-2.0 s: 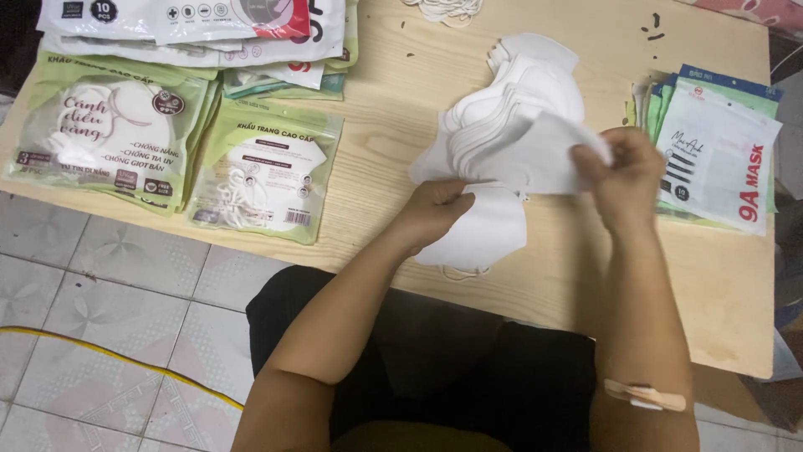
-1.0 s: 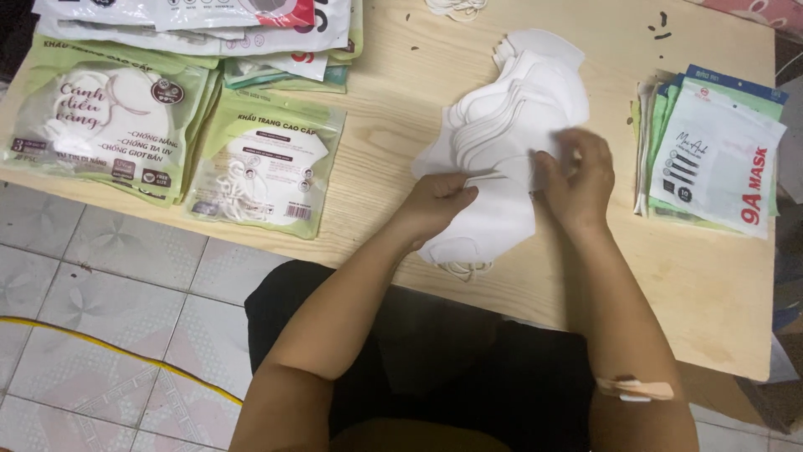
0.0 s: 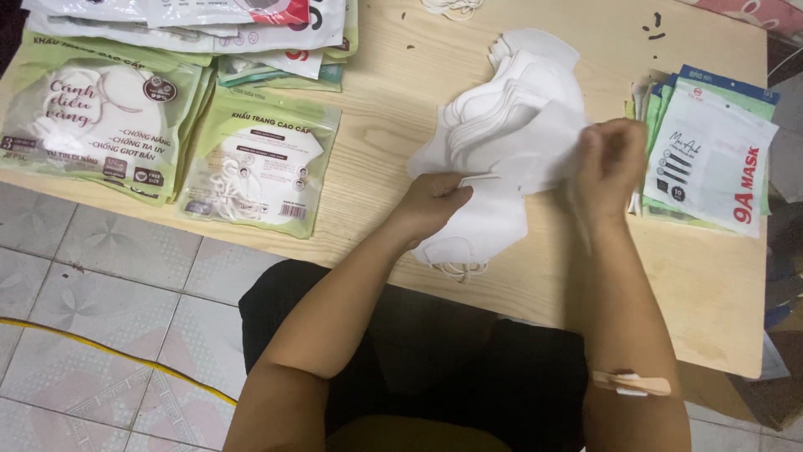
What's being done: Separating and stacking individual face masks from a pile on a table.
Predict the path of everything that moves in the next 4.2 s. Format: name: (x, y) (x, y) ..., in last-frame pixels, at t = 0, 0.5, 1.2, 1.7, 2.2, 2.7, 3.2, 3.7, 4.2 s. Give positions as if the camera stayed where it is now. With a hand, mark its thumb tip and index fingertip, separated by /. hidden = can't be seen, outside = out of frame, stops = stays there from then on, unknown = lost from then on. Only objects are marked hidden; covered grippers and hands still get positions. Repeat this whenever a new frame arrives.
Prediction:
stack of white face masks: (476, 226) (457, 229) (481, 222) (478, 224) (477, 225) (452, 234) (478, 224) stops
white face mask: (542, 148) (523, 212) hidden hidden hidden hidden hidden hidden hidden
white face mask: hidden hidden (523, 143) (523, 143) (519, 150) (522, 202) (486, 219) hidden hidden
white face mask: hidden hidden hidden hidden hidden hidden hidden (523, 141) (547, 130)
left hand: (467, 182)/(467, 187) (464, 176)/(463, 183) (477, 180)/(473, 180) (476, 184)/(484, 176) (478, 182)/(484, 173) (466, 181)/(464, 180) (485, 181)/(477, 180) (483, 185)/(487, 172) (476, 184)/(477, 172)
right hand: (594, 126)/(604, 131) (558, 164)/(565, 165) (548, 150)/(555, 146) (536, 156)/(562, 136) (536, 157)/(559, 147) (539, 187)/(554, 173) (488, 202)/(508, 199) (532, 161)/(567, 132) (600, 135)/(612, 136)

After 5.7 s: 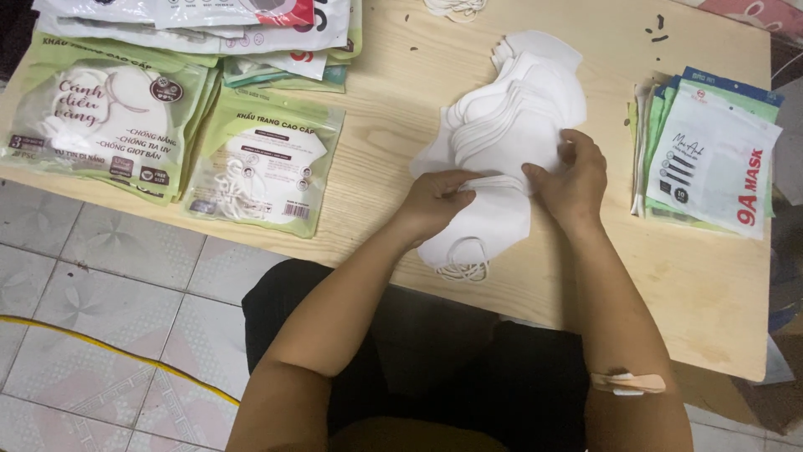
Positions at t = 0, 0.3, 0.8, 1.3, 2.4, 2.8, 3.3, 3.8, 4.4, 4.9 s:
stack of white face masks: (479, 226) (479, 225) (458, 232) (481, 223) (464, 227) (478, 223) stops
white face mask: (519, 147) (529, 151) (506, 213) hidden hidden hidden hidden hidden hidden hidden
white face mask: hidden hidden hidden (525, 140) (544, 183) (491, 216) hidden hidden hidden hidden
white face mask: hidden hidden hidden hidden hidden hidden (525, 142) (538, 143) (495, 210) hidden
right hand: (530, 168)/(567, 136) (549, 151)/(568, 147) (524, 203)/(529, 187) (536, 172)/(542, 168) (587, 168)/(595, 165) (516, 196)/(520, 195) (538, 167)/(569, 140) (577, 141)/(584, 141) (522, 192)/(528, 192) (546, 165)/(552, 171)

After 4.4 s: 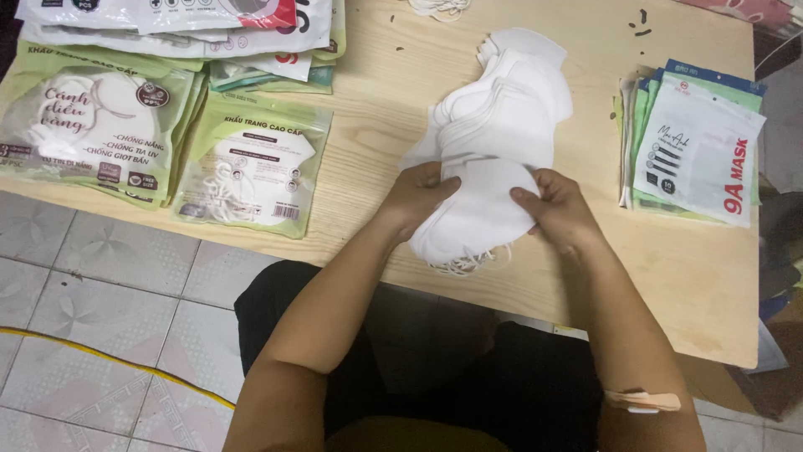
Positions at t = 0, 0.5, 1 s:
left hand: (470, 176)/(462, 170) (469, 188)/(472, 166) (468, 192)/(471, 168)
right hand: (510, 188)/(516, 188) (535, 161)/(540, 166) (519, 162)/(567, 122)

